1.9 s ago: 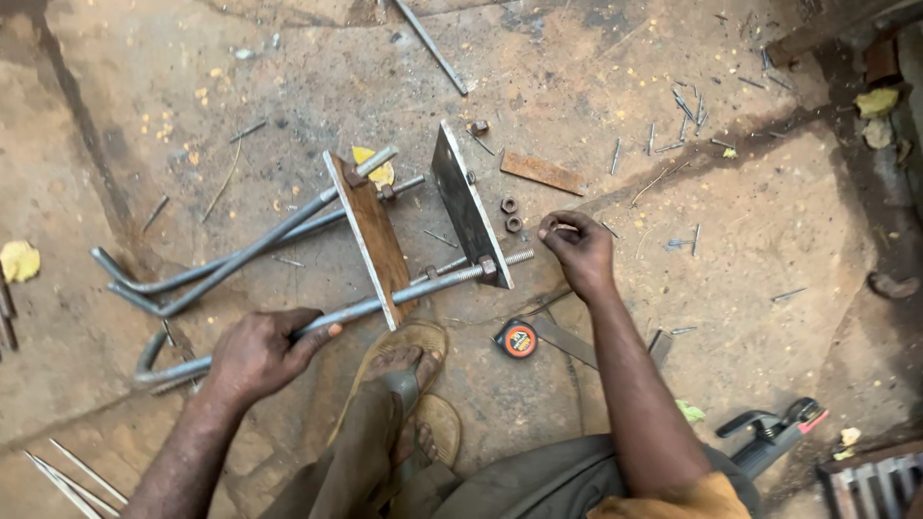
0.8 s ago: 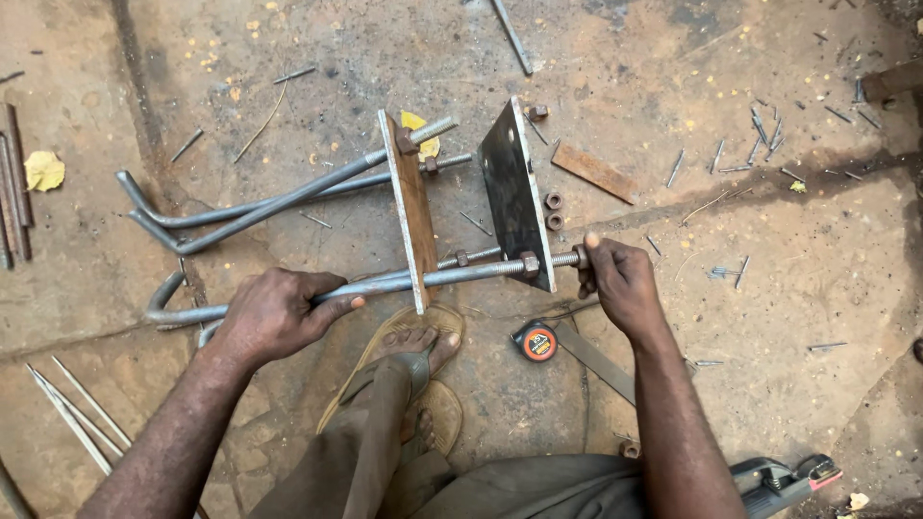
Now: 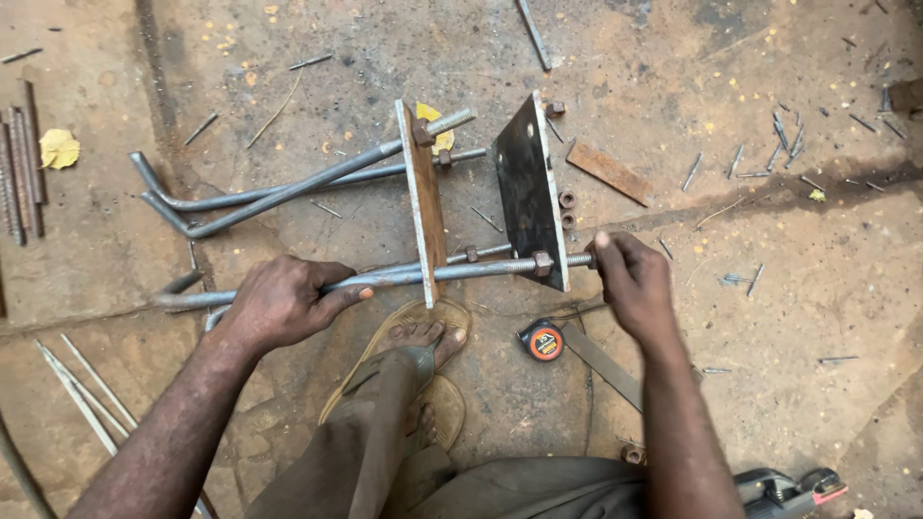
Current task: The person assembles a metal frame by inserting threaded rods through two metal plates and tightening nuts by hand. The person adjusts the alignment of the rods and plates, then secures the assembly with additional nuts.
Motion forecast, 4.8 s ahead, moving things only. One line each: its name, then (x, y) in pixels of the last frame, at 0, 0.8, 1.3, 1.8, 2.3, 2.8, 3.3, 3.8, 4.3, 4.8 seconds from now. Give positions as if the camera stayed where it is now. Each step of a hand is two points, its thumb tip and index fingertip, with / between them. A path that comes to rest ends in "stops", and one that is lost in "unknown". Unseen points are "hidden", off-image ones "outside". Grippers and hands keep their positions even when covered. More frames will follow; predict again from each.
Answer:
rusty hex nut: (596, 257) (596, 254) (593, 253) (591, 253) (586, 250) (570, 249) (566, 254) stops
right hand: (598, 242)/(593, 261) (611, 239)/(593, 270) (601, 259)/(592, 251) (620, 218)/(591, 263) (674, 264)/(610, 229) (655, 267)/(595, 240) (652, 263)/(593, 238) (638, 255)/(579, 228) (601, 264)/(577, 233) (662, 273)/(591, 230)

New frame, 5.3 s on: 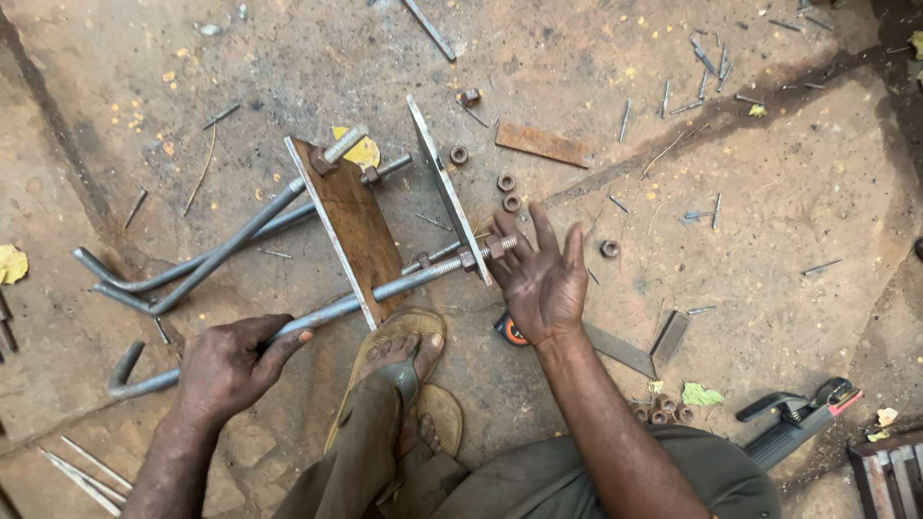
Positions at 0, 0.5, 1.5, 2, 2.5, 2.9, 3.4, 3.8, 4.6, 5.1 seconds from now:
hooked threaded steel rod: (314, 317) (312, 325) (298, 329) (294, 338) stops
hooked threaded steel rod: (255, 223) (255, 223) (255, 223) (255, 223) (217, 248) (216, 240) (227, 229) (243, 214) (244, 221) (251, 223)
dark steel plate: (448, 190) (444, 197) (434, 203) (440, 204) (432, 203) (425, 206) (418, 203) (426, 210) stops
rusty steel plate: (346, 231) (345, 237) (330, 240) (314, 255) stops
rusty hex nut: (495, 248) (485, 257) (483, 261) hidden hidden hidden hidden (452, 270) stops
rusty hex nut: hidden hidden hidden hidden hidden hidden hidden hidden (484, 127) (471, 115)
left hand: (305, 342)/(288, 325) (302, 345)/(286, 328) (298, 347)/(289, 326) (256, 272)/(236, 235) (217, 266)/(216, 238) (223, 253)/(224, 223) (234, 242)/(236, 211) (253, 230)/(258, 206) (244, 232)/(255, 207) (252, 233)/(259, 211)
right hand: (583, 237)/(532, 215) (578, 232)/(522, 227) (490, 265)/(484, 250) (503, 228)/(509, 184) (452, 229)/(460, 184) (444, 227)/(443, 185) (438, 225)/(435, 188) (523, 118)/(519, 121) (490, 133)/(503, 101) (470, 135)/(468, 103)

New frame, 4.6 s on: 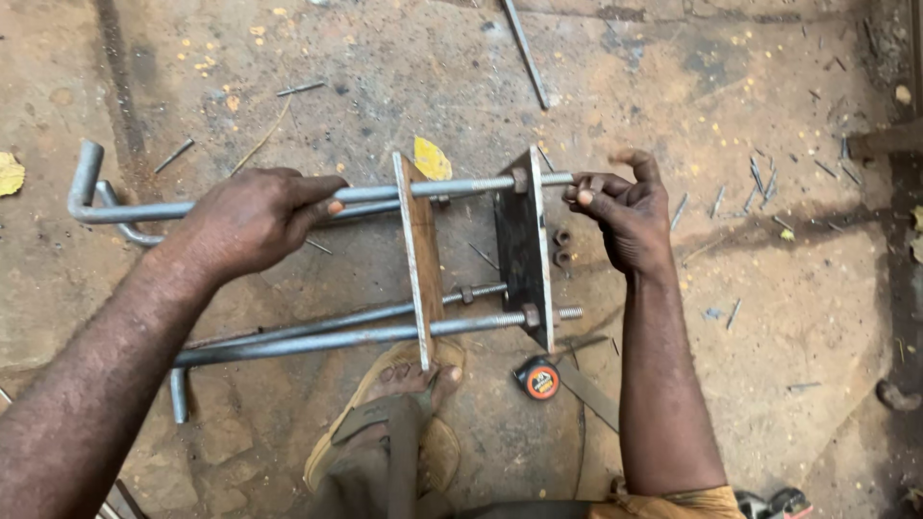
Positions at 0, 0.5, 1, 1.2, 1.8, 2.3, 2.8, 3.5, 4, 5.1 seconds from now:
rusty hex nut: (580, 187) (576, 173) (575, 175) (577, 174) (579, 175) (576, 175) (577, 177) (577, 179) (575, 176) (597, 180)
right hand: (585, 194)/(605, 171) (569, 190)/(575, 162) (586, 140)/(572, 185) (582, 165)/(574, 154) (584, 167)/(578, 161) (582, 169)/(573, 153) (575, 185)/(569, 164) (578, 183)/(569, 170) (582, 168)/(573, 165) (608, 170)/(599, 151)

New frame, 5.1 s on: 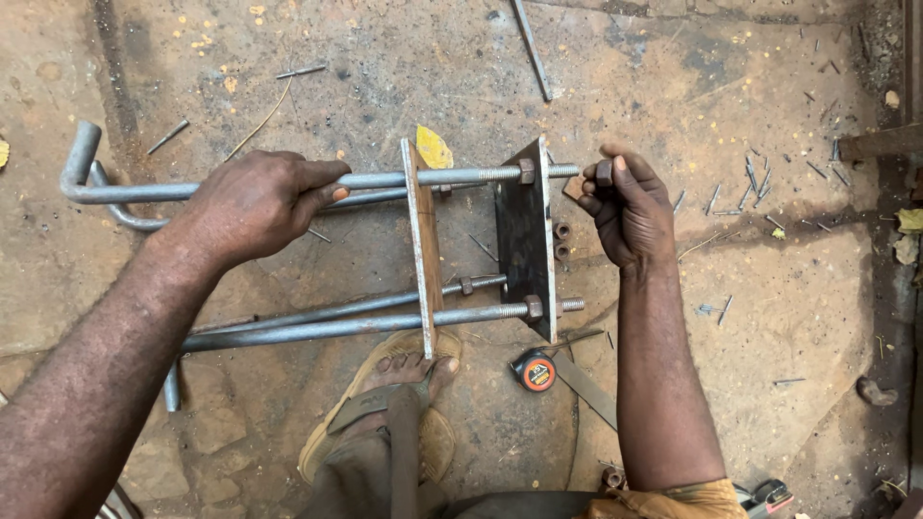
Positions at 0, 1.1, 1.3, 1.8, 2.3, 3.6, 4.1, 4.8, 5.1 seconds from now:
rusty hex nut: (604, 173) (581, 168) stops
right hand: (617, 164)/(608, 144) (581, 172)/(576, 153) (583, 164)/(574, 161) (583, 162)/(578, 152) (584, 183)/(585, 155) (575, 172)/(573, 147) (575, 178)/(578, 151) (574, 181)/(578, 148) (574, 178)/(572, 158)

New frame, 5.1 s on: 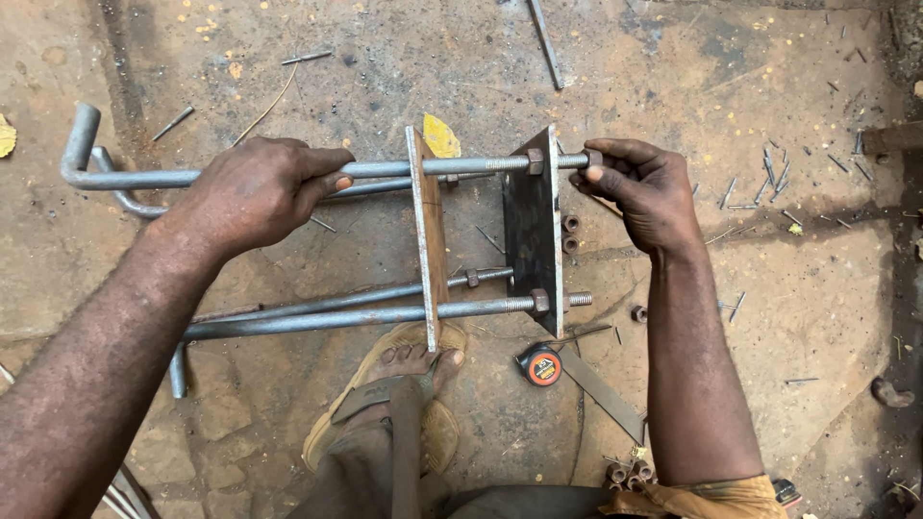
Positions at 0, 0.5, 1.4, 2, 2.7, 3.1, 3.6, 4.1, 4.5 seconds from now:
right hand: (591, 169)/(589, 149) (608, 124)/(586, 178) (585, 156)/(575, 150) (584, 178)/(590, 146) (613, 141)/(607, 142) (593, 179)/(598, 146) (593, 164)/(586, 148) (607, 130)/(592, 181) (592, 153)/(582, 181)

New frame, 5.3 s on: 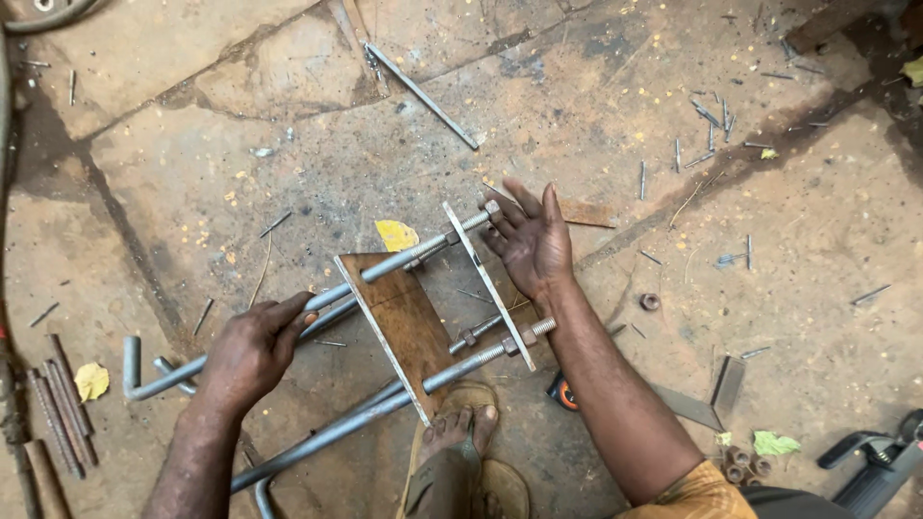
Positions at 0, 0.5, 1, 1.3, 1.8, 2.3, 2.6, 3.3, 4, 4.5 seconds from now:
hooked threaded steel rod: (314, 303) (312, 304) (310, 302) (306, 296) (303, 302) (306, 298) (304, 299) (290, 304) (289, 307) (286, 311)
rusty steel plate: (398, 329) (395, 333) (392, 328) (389, 323) (386, 328) (387, 325) (388, 326) (378, 329) stops
rusty hex nut: (528, 336) (524, 338) (523, 336) (520, 331) (517, 340) (518, 334) (518, 337) (508, 344) stops
rusty hex nut: (492, 211) (488, 216) (485, 213) (485, 209) (485, 219) (484, 210) (482, 214) (480, 218) (481, 220) (474, 224)
right hand: (556, 186)/(504, 185) (493, 202)/(484, 207) (550, 201)/(494, 190) (526, 211)/(494, 193) (550, 189)/(490, 181) (512, 206)/(487, 185) (486, 211)/(479, 211) (491, 185)/(496, 234) (545, 213)/(497, 212) (541, 208)/(481, 200)

